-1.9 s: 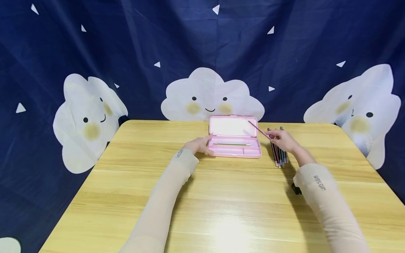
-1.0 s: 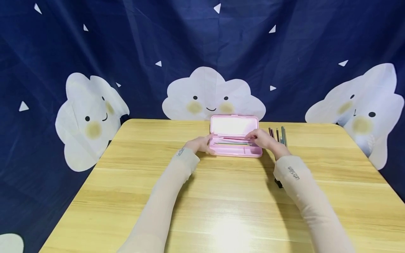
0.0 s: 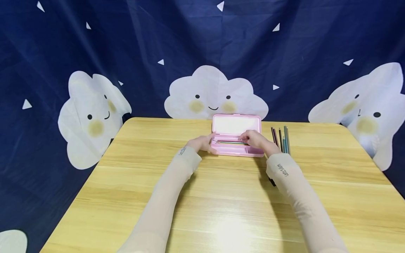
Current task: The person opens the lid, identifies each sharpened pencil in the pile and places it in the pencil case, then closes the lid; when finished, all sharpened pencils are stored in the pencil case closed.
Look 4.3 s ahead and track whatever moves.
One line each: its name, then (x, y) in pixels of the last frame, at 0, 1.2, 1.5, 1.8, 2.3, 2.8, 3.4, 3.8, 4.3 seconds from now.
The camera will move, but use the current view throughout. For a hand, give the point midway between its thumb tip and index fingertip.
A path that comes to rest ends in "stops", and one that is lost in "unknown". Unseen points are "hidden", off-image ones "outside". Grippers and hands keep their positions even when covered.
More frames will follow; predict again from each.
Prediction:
right hand: (242, 141) (252, 138) (261, 137) (271, 137) (284, 143) (289, 147) (291, 146) stops

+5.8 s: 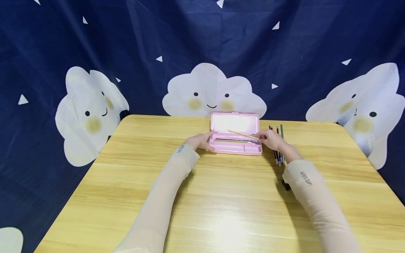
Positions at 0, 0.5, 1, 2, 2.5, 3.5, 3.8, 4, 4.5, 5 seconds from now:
yellow pencil: (245, 135) (238, 137) (235, 138) stops
green pencil: (283, 143) (283, 143) (283, 143) (283, 143) (283, 143) (283, 143) (286, 144) (285, 144) (289, 144) (293, 145)
right hand: (257, 139) (250, 138) (243, 138) (248, 137) (265, 135) (280, 140) (280, 139) (279, 140) (283, 142) (285, 145)

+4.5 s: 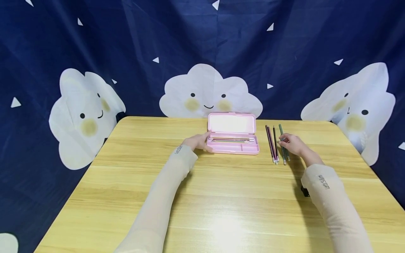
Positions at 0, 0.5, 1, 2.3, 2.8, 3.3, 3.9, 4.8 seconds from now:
short blue pencil: (283, 151) (282, 151) (283, 150) (273, 136) (256, 134) (247, 138) (236, 140) (233, 141)
right hand: (279, 141) (282, 144) (281, 145) (273, 135) (262, 137) (250, 138) (239, 140) (232, 141)

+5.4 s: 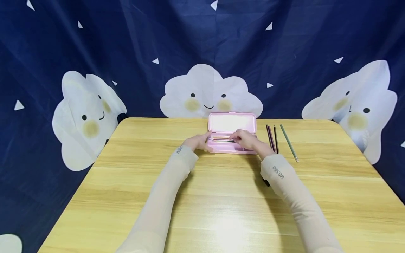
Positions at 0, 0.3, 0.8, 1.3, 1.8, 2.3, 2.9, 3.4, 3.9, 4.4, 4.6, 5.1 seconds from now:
black pencil: (277, 143) (277, 143) (277, 143) (277, 143) (277, 143) (278, 144) (280, 143) (280, 142) (274, 136) (262, 132) (256, 135) (245, 138)
right hand: (232, 140) (240, 137) (256, 136) (271, 138) (278, 139) (279, 141) (279, 141) (279, 140) (273, 134) (266, 135) (263, 136) (250, 138)

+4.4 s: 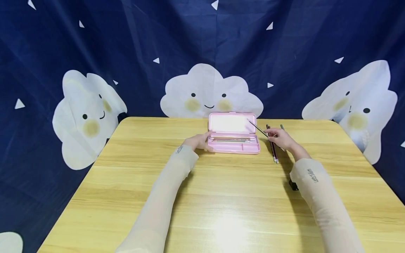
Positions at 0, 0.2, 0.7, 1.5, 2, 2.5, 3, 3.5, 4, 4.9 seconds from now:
black pencil: (262, 131) (256, 134) (245, 137) (233, 139) stops
right hand: (266, 135) (263, 136) (250, 138) (237, 139) (236, 139) (242, 136) (255, 128) (253, 126) (254, 124) (259, 135)

